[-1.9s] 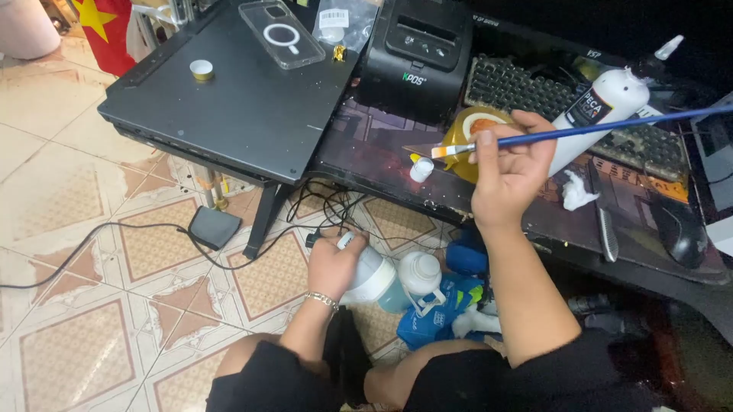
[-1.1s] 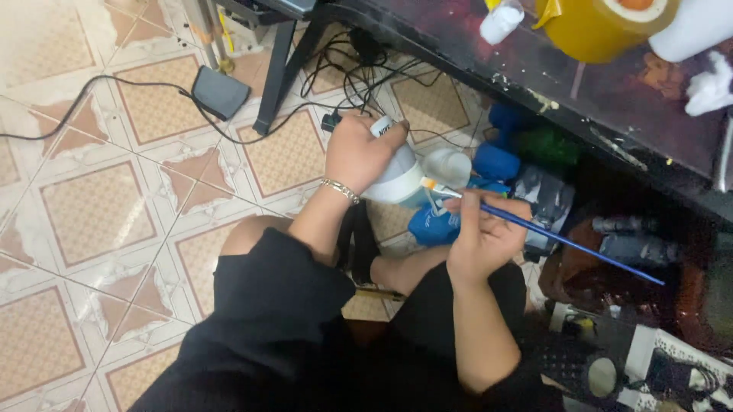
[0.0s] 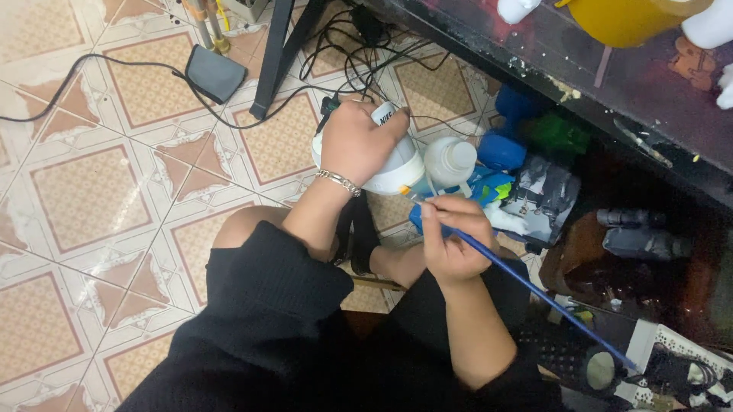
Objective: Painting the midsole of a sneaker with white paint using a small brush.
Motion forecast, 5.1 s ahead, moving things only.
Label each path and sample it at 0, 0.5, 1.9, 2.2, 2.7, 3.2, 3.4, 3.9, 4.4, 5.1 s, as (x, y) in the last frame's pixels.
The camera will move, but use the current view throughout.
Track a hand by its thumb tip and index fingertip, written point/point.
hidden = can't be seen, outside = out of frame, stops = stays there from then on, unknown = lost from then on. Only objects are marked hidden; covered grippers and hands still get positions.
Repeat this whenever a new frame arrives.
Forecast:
blue-handled paintbrush: (518, 278) (516, 280) (526, 281) (527, 279) (498, 287) (534, 268) (502, 285) (515, 273) (530, 259) (504, 281)
right hand: (424, 196)/(433, 212) (432, 193)/(439, 212) (428, 196)/(436, 216) (430, 200)/(439, 221) (410, 204)/(418, 222) (450, 191)/(453, 209) (411, 205)/(417, 225) (425, 200)/(432, 219) (445, 190)/(452, 208) (419, 199)/(425, 217)

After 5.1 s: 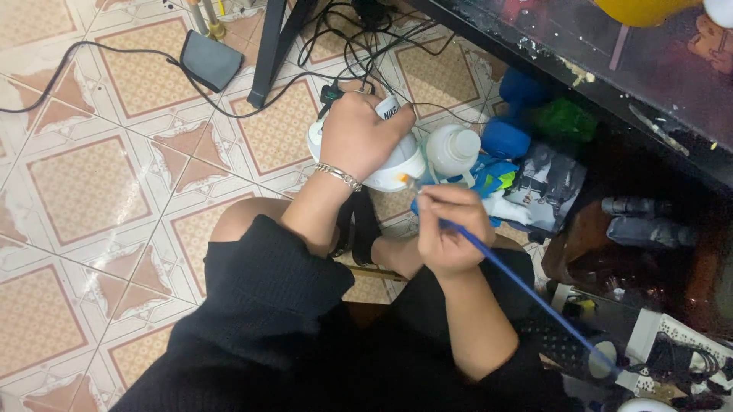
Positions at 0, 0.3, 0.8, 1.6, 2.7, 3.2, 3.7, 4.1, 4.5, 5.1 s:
white and grey Nike sneaker: (384, 153) (384, 154) (384, 155) (385, 156) (391, 154) (392, 156) (399, 149) (401, 142) (402, 142) (399, 149)
blue-handled paintbrush: (508, 274) (506, 271) (512, 275) (541, 253) outside outside outside (590, 228) (556, 238) (555, 244)
right hand: (420, 189)/(427, 208) (416, 190)/(422, 206) (431, 186)/(436, 201) (460, 177)/(469, 200) outside outside outside (518, 185)/(554, 181) (463, 183)/(473, 195) (455, 183)/(464, 201)

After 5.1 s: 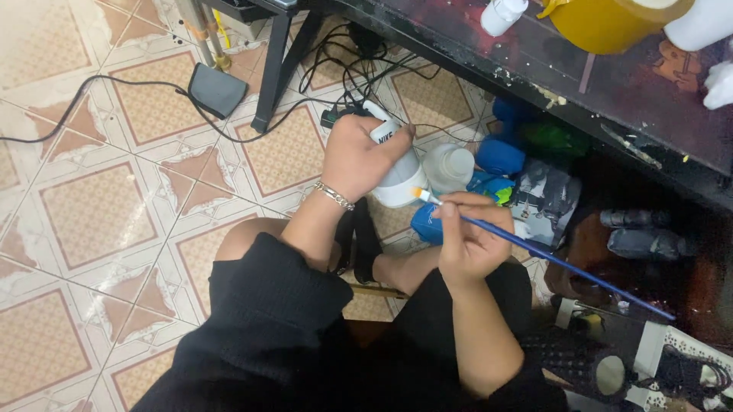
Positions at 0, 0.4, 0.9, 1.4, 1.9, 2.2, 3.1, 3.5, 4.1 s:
blue-handled paintbrush: (541, 254) (543, 257) (538, 259) (537, 257) (549, 243) (544, 238) (549, 228) (549, 228) (551, 246)
right hand: (445, 199)/(454, 216) (450, 199)/(458, 214) (444, 204)/(452, 220) (439, 202)/(446, 218) (459, 195)/(467, 209) (455, 196)/(464, 209) (474, 190)/(484, 200) (474, 191)/(482, 200) (451, 198)/(459, 214)

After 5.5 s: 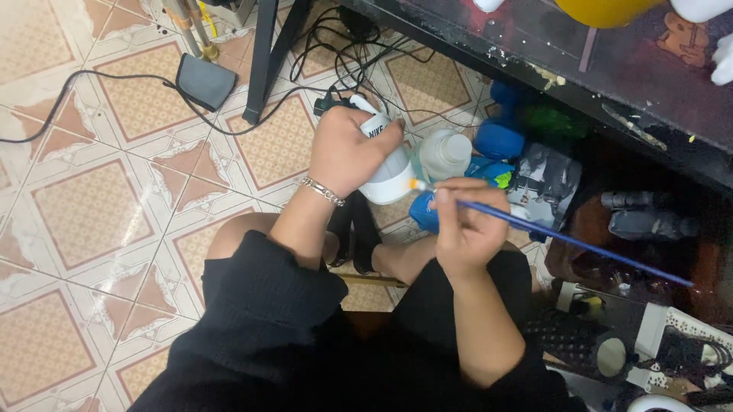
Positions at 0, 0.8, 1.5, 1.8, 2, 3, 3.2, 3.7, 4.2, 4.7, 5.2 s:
white and grey Nike sneaker: (385, 164) (383, 164) (378, 162) (376, 140) (368, 148) (381, 162) (387, 168) (361, 174) (354, 182) (355, 173) (354, 173)
blue-handled paintbrush: (549, 232) (552, 240) (560, 245) (679, 286) outside outside outside outside (705, 253) (579, 262) (576, 256)
left hand: (393, 125)/(382, 148) (392, 124)/(379, 149) (383, 122)/(380, 148) (356, 90)/(346, 117) (328, 123)/(351, 130) (412, 178)/(404, 143) (419, 182)/(422, 149) (429, 200)/(433, 197) (443, 194)/(447, 193) (448, 191)/(437, 162) (446, 193)/(438, 161)
right hand: (441, 184)/(449, 199) (452, 184)/(458, 197) (468, 181)/(472, 196) (569, 164)/(575, 195) (679, 6)/(681, 51) outside outside outside (623, 149)/(647, 189) (511, 189)/(522, 206) (498, 181)/(507, 193)

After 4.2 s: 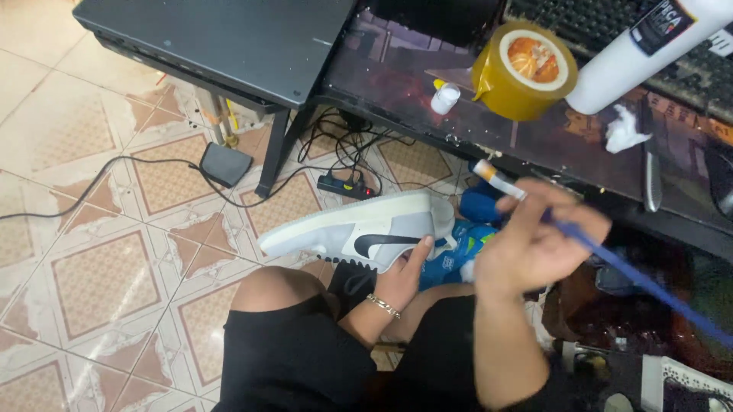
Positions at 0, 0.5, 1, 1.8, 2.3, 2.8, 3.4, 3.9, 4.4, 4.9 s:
white and grey Nike sneaker: (355, 231) (356, 224) (354, 224) (354, 221) (354, 221) (354, 222) (357, 219) (363, 218) (379, 213) (373, 218)
blue-handled paintbrush: (602, 253) (537, 282) (532, 276) (533, 274) (525, 276) (534, 274) (543, 272) (545, 268) (529, 269) (531, 268)
left hand: (428, 237)/(432, 238) (432, 236)/(422, 215) (431, 238)/(422, 214) (432, 240)/(426, 217) (434, 240)/(429, 217) (432, 243)/(423, 219) (430, 242)/(421, 217) (419, 239)/(415, 229) (402, 221)/(420, 229) (400, 237)/(409, 231)
right hand: (540, 188)/(555, 211) (478, 228)/(489, 241) (466, 222)/(475, 230) (463, 217)/(471, 225) (454, 216)/(461, 228) (468, 217)/(477, 225) (477, 215)/(483, 224) (492, 219)/(499, 227) (464, 215)/(470, 227) (469, 216)/(478, 225)

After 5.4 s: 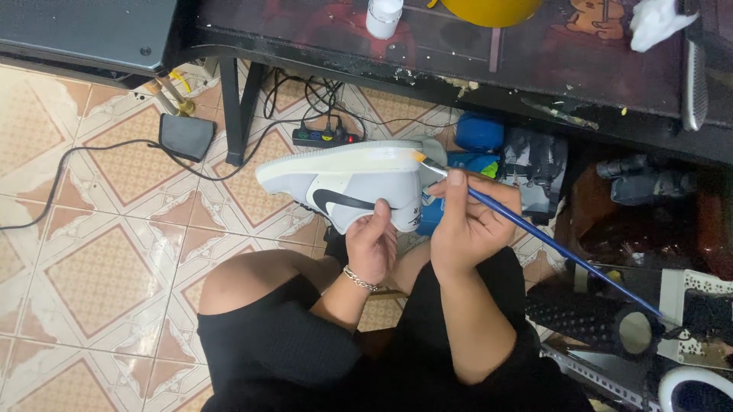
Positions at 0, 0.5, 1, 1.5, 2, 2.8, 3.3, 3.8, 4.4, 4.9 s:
white and grey Nike sneaker: (344, 183) (343, 183) (340, 182) (330, 186) (322, 188) (318, 190) (315, 190) (315, 191) (312, 191) (308, 190)
blue-handled paintbrush: (536, 233) (542, 226) (527, 237) (532, 242) (526, 245) (528, 245) (541, 248) (524, 242) (573, 251) outside
left hand: (373, 196)/(379, 176) (367, 191)/(386, 188) (373, 190)/(384, 173) (392, 198)/(380, 175) (396, 197)/(382, 173) (403, 198)/(389, 176) (403, 198)/(389, 173) (405, 200)/(393, 172) (400, 197)/(389, 170) (394, 196)/(378, 164)
right hand: (456, 172)/(468, 182) (465, 167)/(476, 176) (439, 176)/(446, 188) (443, 175)/(450, 190) (425, 177)/(435, 194) (429, 178)/(436, 193) (445, 175)/(450, 187) (423, 178)/(431, 191) (470, 178)/(484, 195) outside

